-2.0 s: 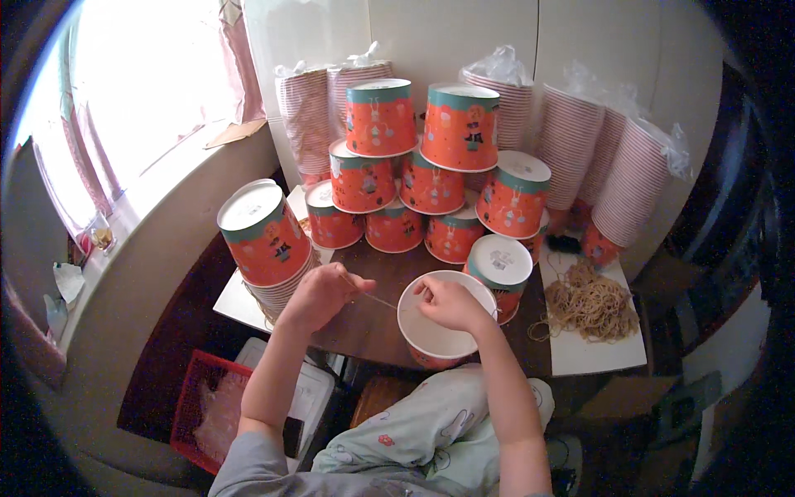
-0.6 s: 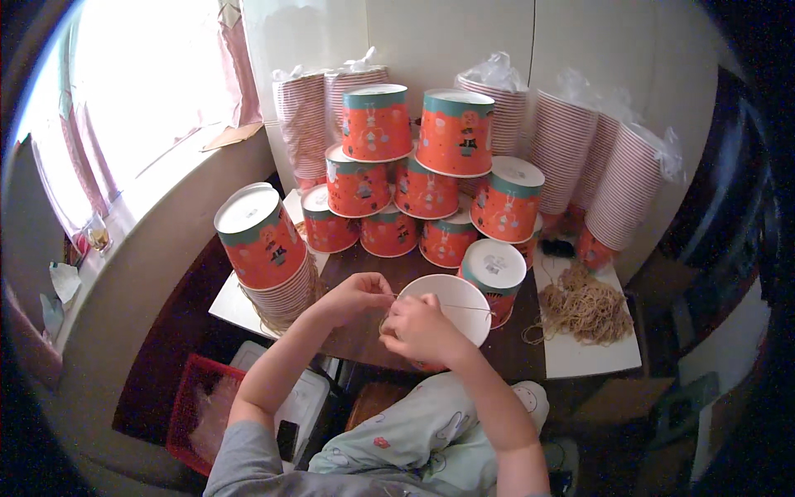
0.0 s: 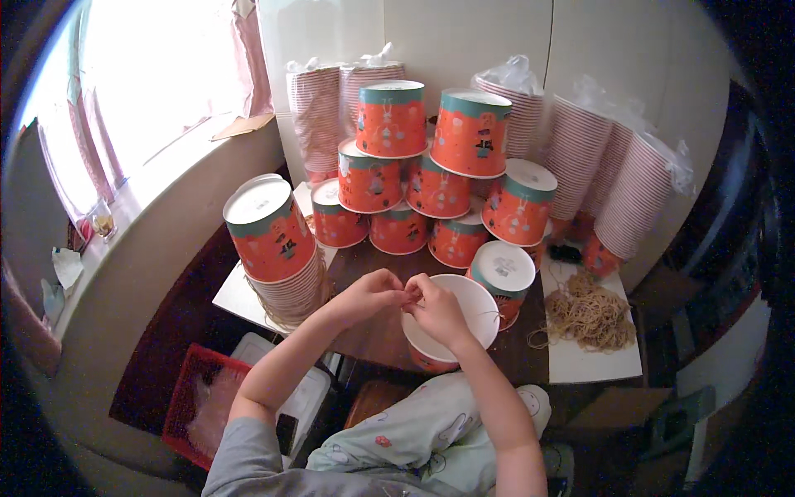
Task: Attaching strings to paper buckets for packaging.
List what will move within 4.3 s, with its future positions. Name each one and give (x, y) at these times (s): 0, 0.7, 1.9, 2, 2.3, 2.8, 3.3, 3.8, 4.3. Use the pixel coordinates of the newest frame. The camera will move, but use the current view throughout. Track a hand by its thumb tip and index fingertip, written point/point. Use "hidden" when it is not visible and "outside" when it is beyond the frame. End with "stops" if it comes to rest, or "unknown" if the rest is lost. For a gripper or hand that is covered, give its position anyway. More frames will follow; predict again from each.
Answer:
left hand: (405, 295)/(400, 289) (395, 317)/(395, 308) (399, 304)/(402, 296) (398, 302)/(401, 294) (390, 315)/(388, 310) (390, 313)/(390, 304) (397, 307)/(400, 298) (384, 305)/(383, 296) (394, 310)/(394, 299)

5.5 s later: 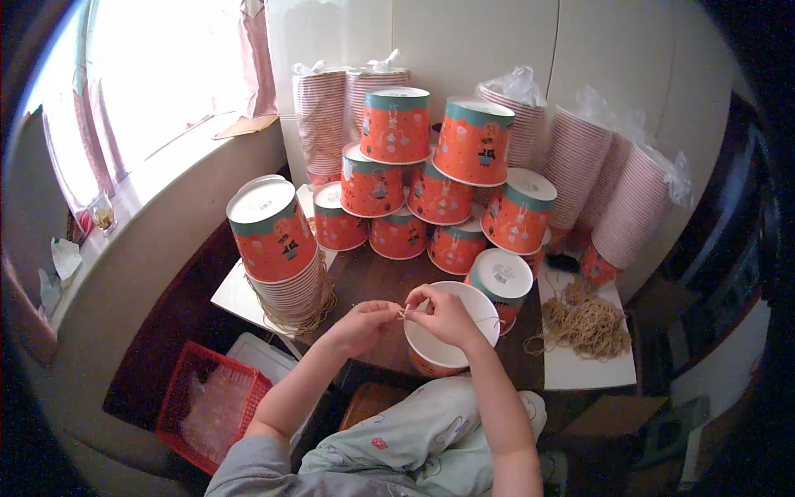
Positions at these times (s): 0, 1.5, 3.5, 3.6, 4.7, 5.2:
left hand: (394, 309)/(401, 310) (396, 295)/(397, 287) (403, 306)/(401, 309) (403, 306)/(400, 309) (396, 305)/(392, 310) (402, 312)/(402, 309)

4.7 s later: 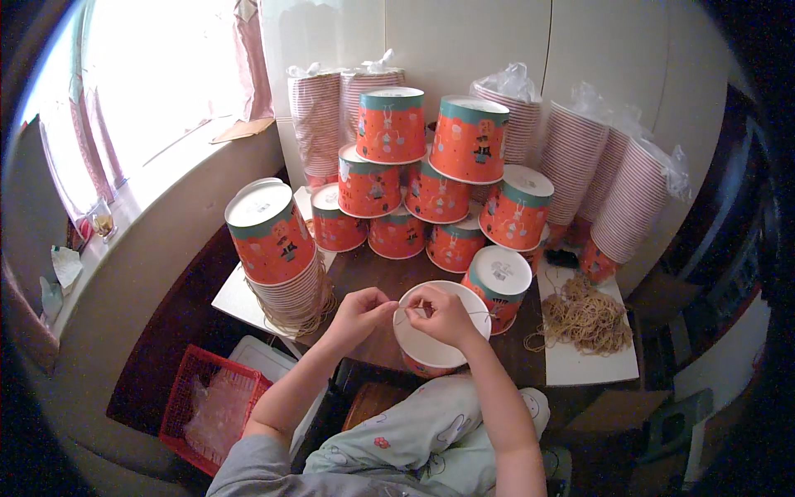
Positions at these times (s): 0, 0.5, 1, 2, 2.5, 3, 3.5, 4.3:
left hand: (395, 304)/(391, 310) (401, 312)/(401, 308) (406, 312)/(402, 315) (400, 302)/(401, 303) (398, 300)/(398, 301) (396, 304)/(396, 303) (396, 313)/(396, 310) (409, 308)/(405, 303)
right hand: (410, 311)/(413, 304) (408, 313)/(407, 305) (406, 314)/(408, 302) (407, 319)/(408, 299) (407, 323)/(408, 302) (413, 303)/(415, 303) (418, 298)/(421, 300) (423, 298)/(428, 276)

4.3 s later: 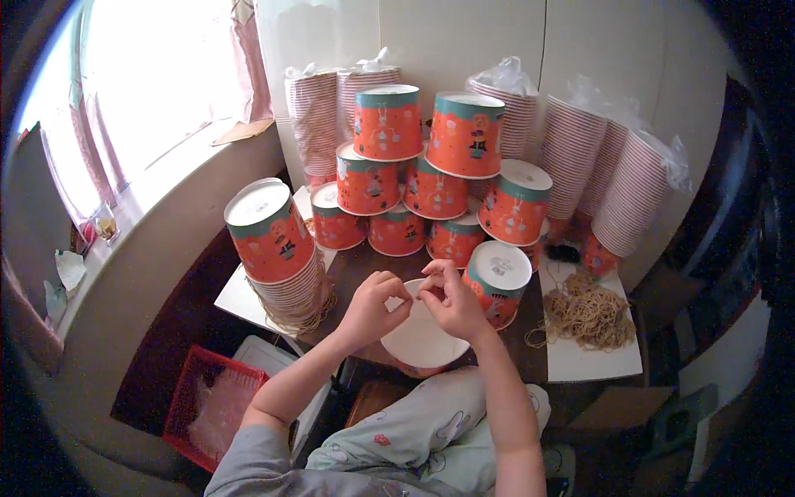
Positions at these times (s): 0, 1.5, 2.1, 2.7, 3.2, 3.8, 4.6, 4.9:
orange paper bucket: (426, 329) (425, 328) (427, 327) (415, 274) (245, 173) (265, 229) stops
orange paper bucket: (497, 282) (497, 282) (497, 282) (497, 282) (497, 282) (497, 282) (483, 282) (468, 288)
piece of twine: (415, 298) (475, 301) (481, 307) (467, 305) (273, 267) (295, 308) hidden hidden
left hand: (405, 304)/(402, 298) (371, 323)/(370, 323) (367, 310)/(370, 317) (364, 268)/(358, 270) (212, 209)/(208, 207) (231, 264)/(224, 244) (318, 256)/(308, 227) (381, 277)/(383, 252)
right hand: (420, 294)/(425, 271) (489, 256)/(498, 242) (493, 258)/(498, 246) (472, 300)/(477, 283) (306, 305)/(290, 290) (316, 325)/(306, 313) (483, 286)/(492, 267) (493, 277)/(498, 275)

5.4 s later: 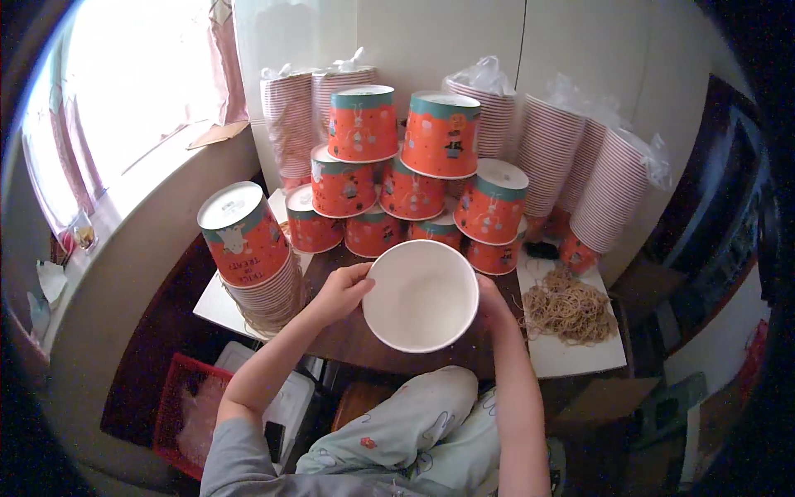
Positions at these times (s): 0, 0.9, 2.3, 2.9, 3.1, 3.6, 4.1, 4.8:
orange paper bucket: (421, 296) (440, 301) stops
piece of twine: hidden (518, 330) (479, 286) (471, 288) (473, 288) (478, 284) (440, 267) (417, 260)
left hand: (373, 282)/(381, 267) (412, 262)/(411, 269) (403, 275)/(404, 277) (396, 286)/(401, 285) (397, 288)/(402, 285) (391, 274)/(392, 273) (389, 260)/(386, 259) (415, 243)/(421, 244)
right hand: (461, 275)/(455, 280) (523, 311)/(525, 309) (424, 286)/(425, 280) (417, 291)/(416, 284) (416, 290)/(416, 283) (421, 292)/(425, 279) (523, 283)/(530, 269) (419, 276)/(417, 265)

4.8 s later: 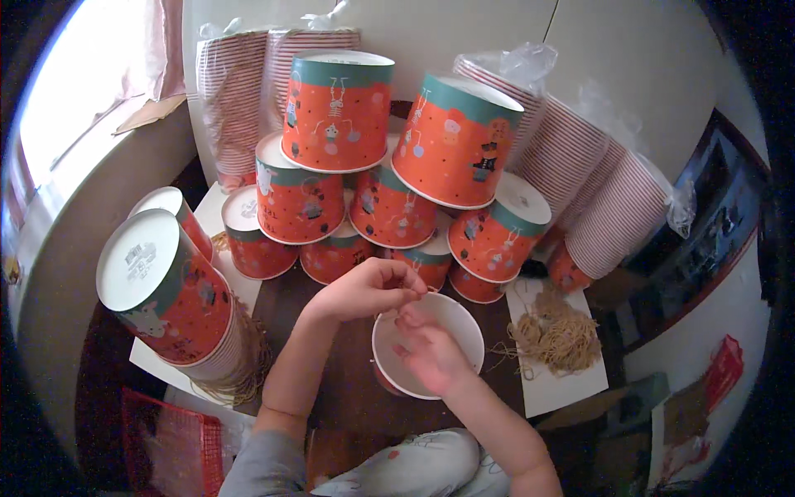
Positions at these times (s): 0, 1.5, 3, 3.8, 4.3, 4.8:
orange paper bucket: (427, 345) (487, 362) stops
piece of twine: (410, 311) (448, 345) (440, 345) stops
left hand: (413, 295)/(418, 294) (463, 332)/(462, 338) (433, 346)/(429, 339) (440, 334)/(448, 329) (443, 337)/(451, 326) (437, 343)/(436, 334)
right hand: (409, 327)/(403, 309) (467, 342)/(460, 339) (458, 341)/(460, 338) stops

